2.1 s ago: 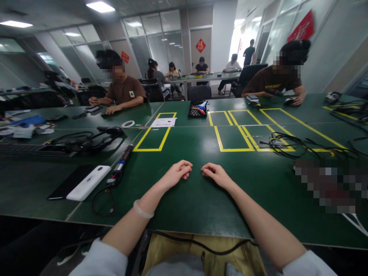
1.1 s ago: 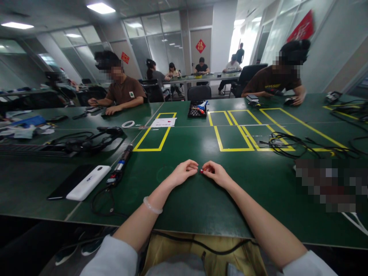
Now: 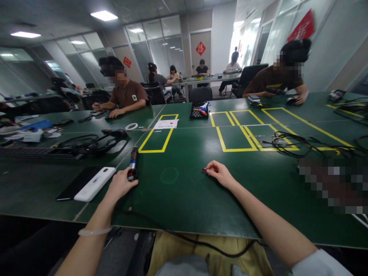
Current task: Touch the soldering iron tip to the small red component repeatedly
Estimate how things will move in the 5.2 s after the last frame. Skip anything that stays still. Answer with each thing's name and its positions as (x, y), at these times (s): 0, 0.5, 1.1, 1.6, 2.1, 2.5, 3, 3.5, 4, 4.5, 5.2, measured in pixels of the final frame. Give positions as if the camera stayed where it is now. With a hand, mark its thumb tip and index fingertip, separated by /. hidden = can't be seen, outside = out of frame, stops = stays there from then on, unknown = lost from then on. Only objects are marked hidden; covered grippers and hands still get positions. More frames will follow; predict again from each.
black corded soldering iron with blue label: (153, 164) (195, 159) (206, 159) (194, 160) (145, 164) (126, 166) stops

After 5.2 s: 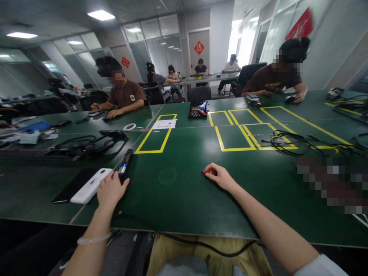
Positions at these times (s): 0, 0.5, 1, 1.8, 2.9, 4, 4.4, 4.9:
black corded soldering iron with blue label: (123, 168) (127, 166) (177, 160) (204, 159) (142, 166) (125, 170) stops
left hand: (128, 177)/(118, 172) (133, 180)/(125, 173) (180, 176)/(175, 167) (207, 175)/(202, 160) (144, 178)/(137, 168) (202, 168)/(204, 164) (206, 171)/(205, 170) (206, 176)/(203, 173)

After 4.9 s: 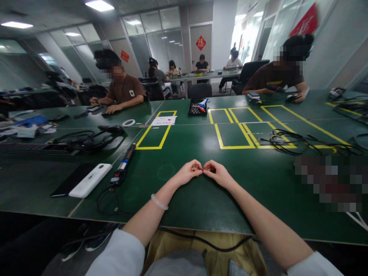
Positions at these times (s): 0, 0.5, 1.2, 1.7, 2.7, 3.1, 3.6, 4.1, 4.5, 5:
black corded soldering iron with blue label: (122, 165) (122, 165) (123, 165) (127, 164) (199, 157) (199, 156) (196, 158) (148, 162) (122, 165) (121, 165)
left hand: (204, 173)/(201, 169) (204, 174)/(202, 167) (127, 174)/(119, 163) (131, 178)/(125, 169) (202, 176)/(198, 158) (203, 175)/(198, 158) (200, 173)/(195, 157) (151, 173)/(146, 162) (124, 176)/(118, 166) (126, 173)/(120, 174)

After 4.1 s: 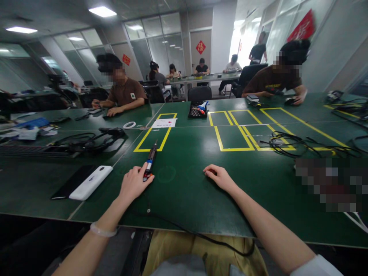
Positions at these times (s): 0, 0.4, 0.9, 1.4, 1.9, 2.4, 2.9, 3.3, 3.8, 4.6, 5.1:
black corded soldering iron with blue label: (149, 164) (124, 167) (123, 167) (123, 167) (123, 167) (123, 167) (123, 167) (123, 167) (124, 166) (180, 159) (201, 160)
left hand: (152, 175)/(147, 164) (125, 178)/(120, 168) (127, 175)/(122, 176) (203, 165)/(205, 160) (205, 170)/(203, 170) (204, 173)/(202, 171) (192, 175)/(193, 171) (133, 174)/(127, 164) (128, 182)/(121, 172) (185, 176)/(180, 163) (204, 178)/(200, 164)

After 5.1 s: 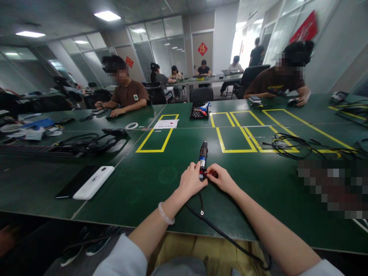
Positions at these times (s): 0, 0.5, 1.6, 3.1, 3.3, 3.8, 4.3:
black corded soldering iron with blue label: (203, 162) (204, 162) (169, 163) (127, 167) stops
left hand: (206, 179)/(202, 165) (206, 179)/(202, 164) (170, 176)/(165, 165) (202, 170)/(205, 165) (207, 175)/(208, 164) (206, 174)/(203, 174) (204, 178)/(202, 175)

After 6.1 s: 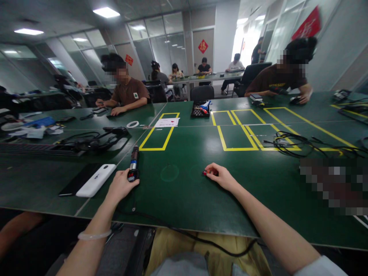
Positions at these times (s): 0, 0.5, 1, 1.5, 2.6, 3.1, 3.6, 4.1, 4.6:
black corded soldering iron with blue label: (164, 160) (187, 157) (202, 158) (203, 158) (162, 158) (130, 162) (126, 164) stops

